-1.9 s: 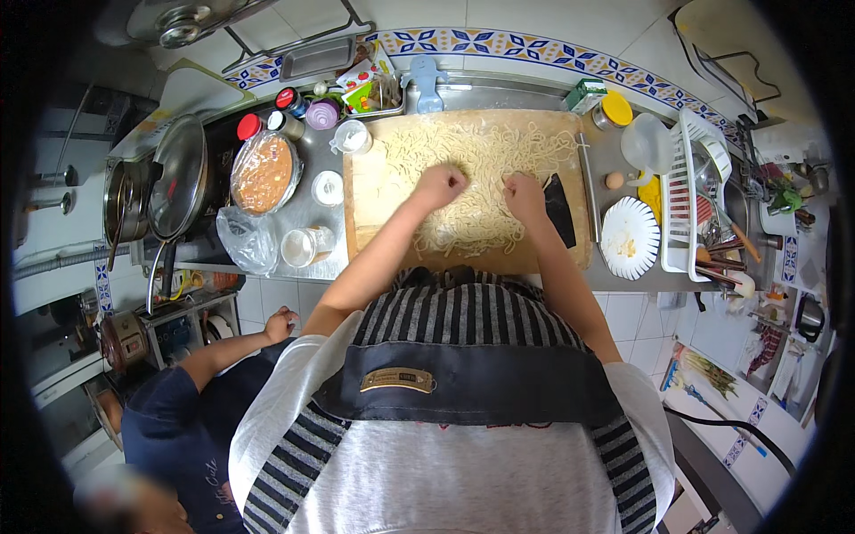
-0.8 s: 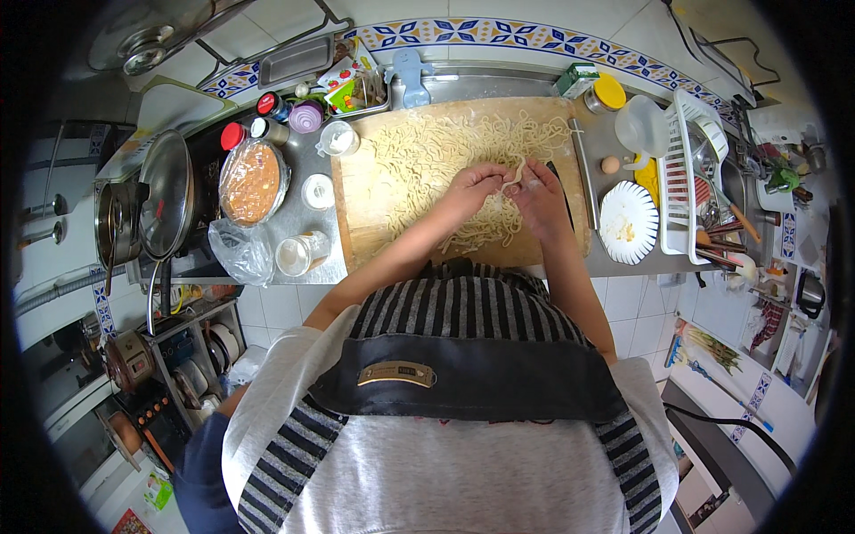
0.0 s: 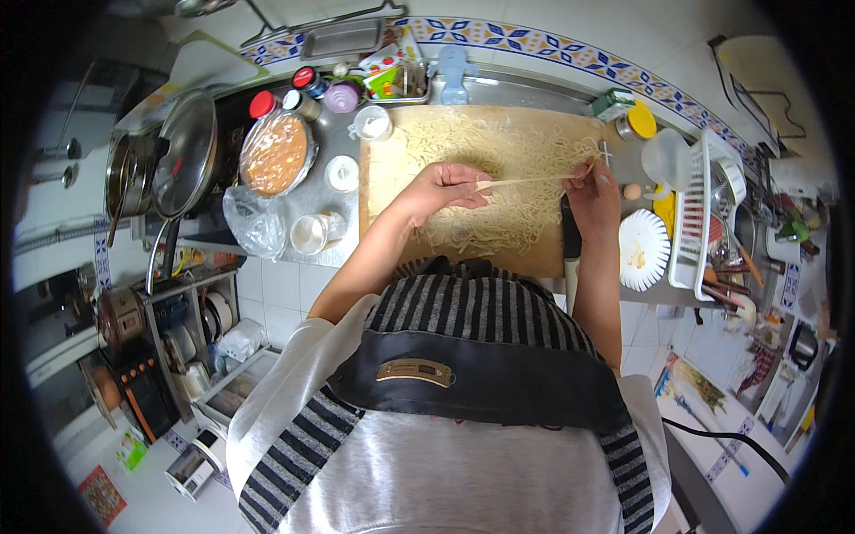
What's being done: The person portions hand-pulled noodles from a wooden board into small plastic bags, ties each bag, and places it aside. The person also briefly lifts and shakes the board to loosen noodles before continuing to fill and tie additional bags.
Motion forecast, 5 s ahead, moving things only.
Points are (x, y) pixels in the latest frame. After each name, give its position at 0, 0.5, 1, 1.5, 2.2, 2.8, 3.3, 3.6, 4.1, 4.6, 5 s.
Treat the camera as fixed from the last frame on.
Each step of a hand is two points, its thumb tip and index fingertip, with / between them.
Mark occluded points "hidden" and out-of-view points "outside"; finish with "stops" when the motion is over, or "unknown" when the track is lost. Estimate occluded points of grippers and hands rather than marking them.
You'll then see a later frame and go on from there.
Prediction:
ribbed bamboo tray of wide noodles: hidden hidden hidden hidden (371, 525) (371, 525) (371, 525) (371, 525) (371, 531) (300, 506) (281, 415)
single noodle strand: (529, 180) (500, 187) hidden hidden hidden hidden hidden hidden hidden hidden hidden
left hand: (476, 186)/(486, 179) (451, 198)/(448, 184) (437, 163)/(419, 135) (419, 221)/(412, 189) (418, 270)/(412, 267) (380, 402)/(366, 392) (371, 462)/(358, 462) (411, 510)/(406, 504) (415, 522)/(408, 519) (369, 511)/(350, 499) (347, 471)/(327, 453)
right hand: (598, 164)/(588, 162) (542, 184)/(544, 175) (542, 157)/(551, 140) (517, 159)/(520, 144) (523, 197)/(523, 187) (361, 332)/(347, 325) (360, 431)/(346, 432) (323, 489)/(324, 480) (319, 486)/(317, 481) (308, 438)/(293, 418) (412, 319)/(400, 305)

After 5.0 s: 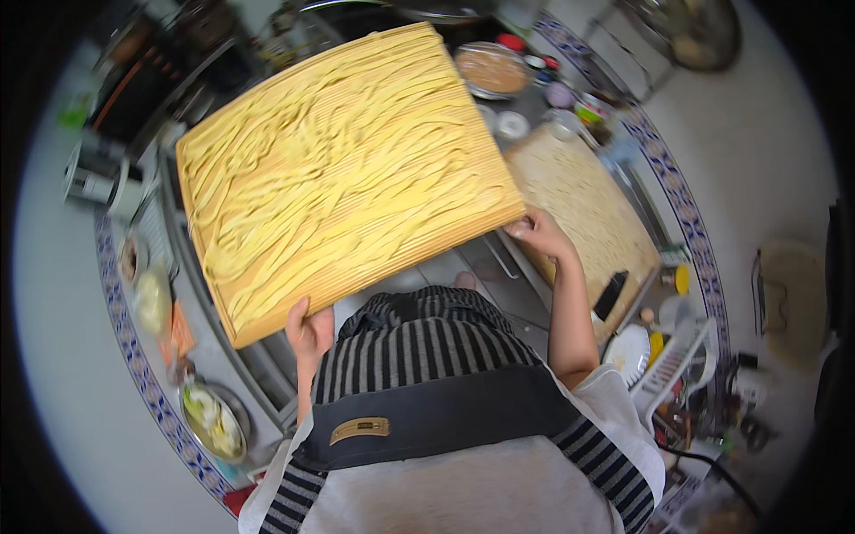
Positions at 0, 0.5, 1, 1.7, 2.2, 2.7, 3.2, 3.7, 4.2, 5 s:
ribbed bamboo tray of wide noodles: (341, 174) (395, 165) (404, 154) (405, 147) (467, 186) (487, 201) (474, 200) (483, 197) (489, 178) (494, 151)
left hand: (303, 300)/(294, 267) (371, 278)/(353, 258) (408, 268)/(383, 246) (383, 266)/(373, 236) (397, 251)/(409, 222) (407, 249)/(424, 228) (412, 248)/(427, 227) (412, 253)/(427, 233) (399, 230)/(412, 204) (412, 209)/(425, 188)
right hand: (511, 231)/(505, 218) (576, 125)/(573, 123) (570, 120)/(570, 120) (612, 103)/(609, 98) (580, 33)/(571, 33) (591, 45)/(579, 40) (534, 33)/(521, 37) (554, 48)/(545, 57) (622, 155)/(613, 158) (600, 156)/(589, 163)

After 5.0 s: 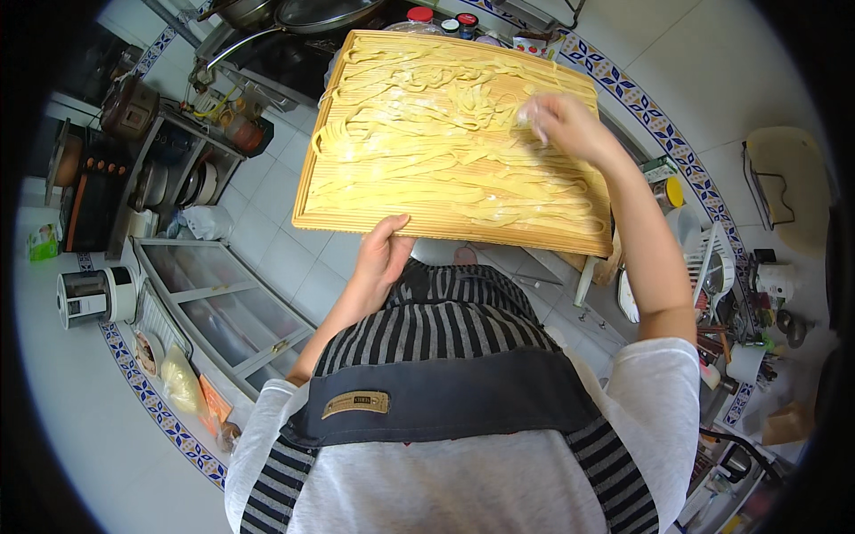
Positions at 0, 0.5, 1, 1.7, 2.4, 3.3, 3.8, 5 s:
ribbed bamboo tray of wide noodles: (454, 140) (440, 138) (410, 149) (366, 166) (377, 145) (362, 193) (248, 297) (233, 387)
left hand: (402, 218)/(406, 193) (416, 226)/(420, 207) (436, 229)/(439, 208) (434, 231)/(436, 206) (411, 227)/(416, 205) (295, 315)/(289, 286) (329, 337)/(307, 320) (291, 405)/(282, 407)
right hand: (551, 106)/(543, 116) (516, 65)/(506, 55) (425, 108)/(422, 95) (419, 64)/(410, 59) (444, 186)/(423, 175) (523, 139)/(524, 126) (574, 153)/(577, 135) (522, 133)/(524, 133)

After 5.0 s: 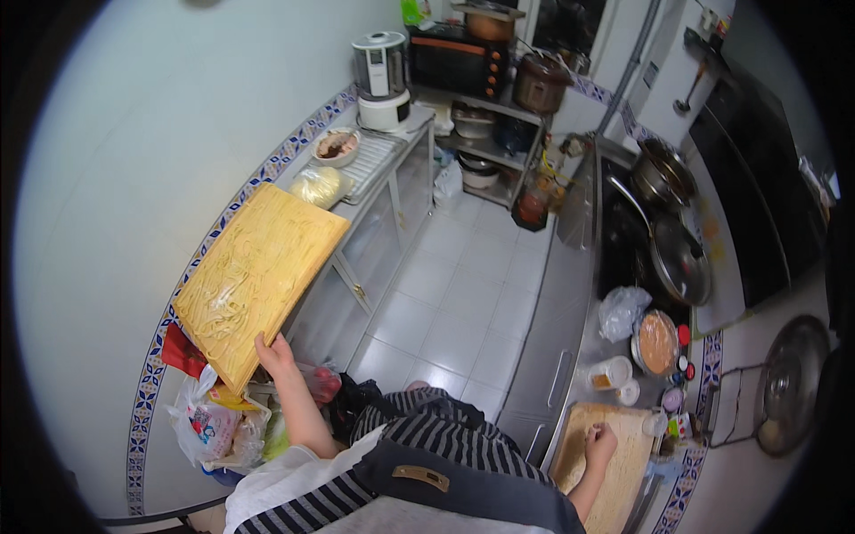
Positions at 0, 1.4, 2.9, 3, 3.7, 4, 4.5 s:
ribbed bamboo tray of wide noodles: (256, 278) (375, 257) stops
bunch of thin noodles: (617, 470) (617, 470) (599, 489) (597, 489) (610, 479) (608, 479) (601, 478)
left hand: (260, 332)/(254, 322) (591, 434)/(599, 406) (616, 456)/(632, 456) (611, 456)/(628, 457) (606, 454)/(613, 458) (618, 453)/(627, 459) (606, 458)/(613, 471)
right hand: (595, 428)/(596, 429) (584, 530)/outside (589, 518)/(602, 520) (588, 515)/(601, 519) (595, 491)/(599, 488) (602, 499)/(609, 494) (611, 484)/(623, 475)

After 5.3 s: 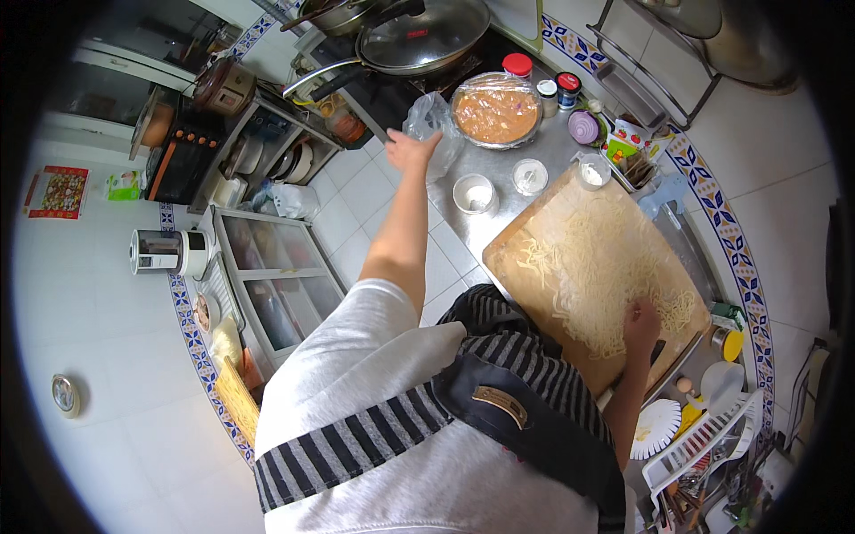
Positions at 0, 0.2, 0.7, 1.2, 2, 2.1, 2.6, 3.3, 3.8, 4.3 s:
clear plastic bag: (433, 131) (414, 133) (522, 190) (544, 217) (571, 248) (582, 250) (578, 235) (537, 253) (523, 255) (525, 260)
bunch of thin noodles: (608, 274) (608, 274) (608, 274) (608, 274) (608, 274) (608, 274) (608, 274) (608, 274) (608, 274) (611, 292)
left hand: (433, 138)/(397, 135) (409, 140)/(399, 140) (496, 200)/(496, 175) (483, 184)/(515, 176) (534, 194)/(549, 197) (517, 166)/(534, 183) (584, 253)/(598, 178) (521, 244)/(540, 206) (482, 266)/(470, 235) (500, 292)/(501, 240)
right hand: (632, 307)/(636, 301) (610, 299)/(613, 292) (524, 266)/(526, 230) (573, 286)/(560, 248) (639, 245)/(638, 224) (667, 256)/(661, 239) (617, 292)/(616, 263) (572, 265)/(584, 245) (598, 286)/(638, 261) (623, 287)/(632, 269)

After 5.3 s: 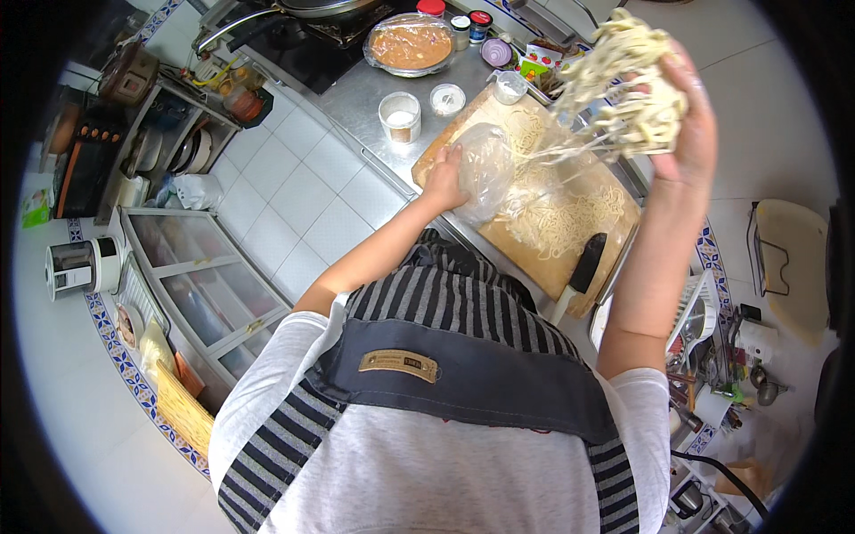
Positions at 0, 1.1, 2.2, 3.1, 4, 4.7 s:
bunch of thin noodles: (625, 91) (482, 126) (477, 119) hidden (497, 126) (470, 159)
left hand: (467, 193)/(456, 146) (439, 182)/(445, 123) (434, 188)/(440, 130) (454, 201)/(466, 144) (445, 184)/(452, 128) (426, 201)/(439, 142)
right hand: (667, 68)/(648, 39) (487, 143)/(480, 130) (482, 156)/(477, 138) (460, 183)/(466, 158) (487, 152)/(485, 142) (466, 180)/(467, 169)

